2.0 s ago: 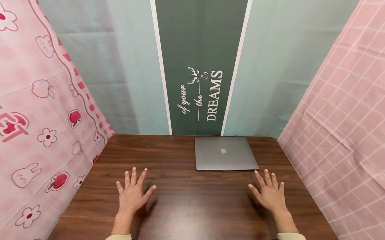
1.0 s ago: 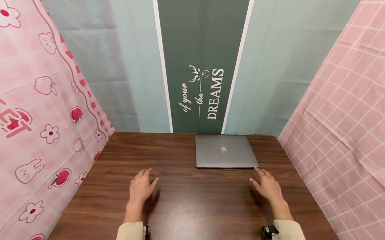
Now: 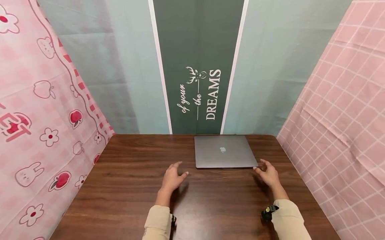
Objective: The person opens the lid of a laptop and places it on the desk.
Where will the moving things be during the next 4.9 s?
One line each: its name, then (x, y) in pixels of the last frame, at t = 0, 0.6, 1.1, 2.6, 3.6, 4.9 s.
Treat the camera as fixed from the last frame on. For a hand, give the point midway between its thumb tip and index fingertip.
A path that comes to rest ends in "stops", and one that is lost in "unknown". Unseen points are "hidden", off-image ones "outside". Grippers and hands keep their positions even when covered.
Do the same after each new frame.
gray laptop: (224, 151) (224, 151) (224, 151) (223, 152) (219, 155) (214, 158)
left hand: (188, 169) (198, 165) (202, 163) (202, 166) (196, 169) (190, 172)
right hand: (263, 165) (261, 162) (259, 162) (256, 165) (252, 170) (246, 173)

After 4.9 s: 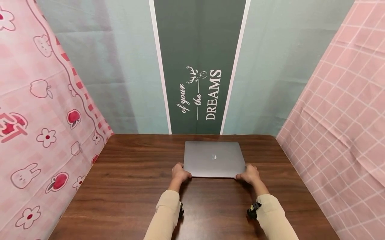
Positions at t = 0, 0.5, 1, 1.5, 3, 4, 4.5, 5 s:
gray laptop: (214, 159) (209, 162) (204, 167) (200, 170) (198, 177) stops
left hand: (190, 173) (185, 178) (178, 184) (173, 187) (168, 196) stops
right hand: (246, 174) (242, 178) (238, 184) (234, 187) (234, 196) (202, 194) (198, 195) (197, 193)

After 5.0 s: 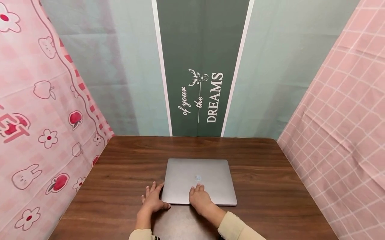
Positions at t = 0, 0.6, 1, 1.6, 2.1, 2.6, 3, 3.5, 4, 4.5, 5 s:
gray laptop: (199, 181) (199, 181) (198, 180) (199, 179) (198, 178) (199, 177) (199, 177) (199, 176) (199, 174) (199, 171) (199, 169)
right hand: (197, 196) (198, 197) (200, 193) (203, 188) (203, 179) (202, 168) (202, 162) (202, 154) (203, 150) (202, 140) (201, 134)

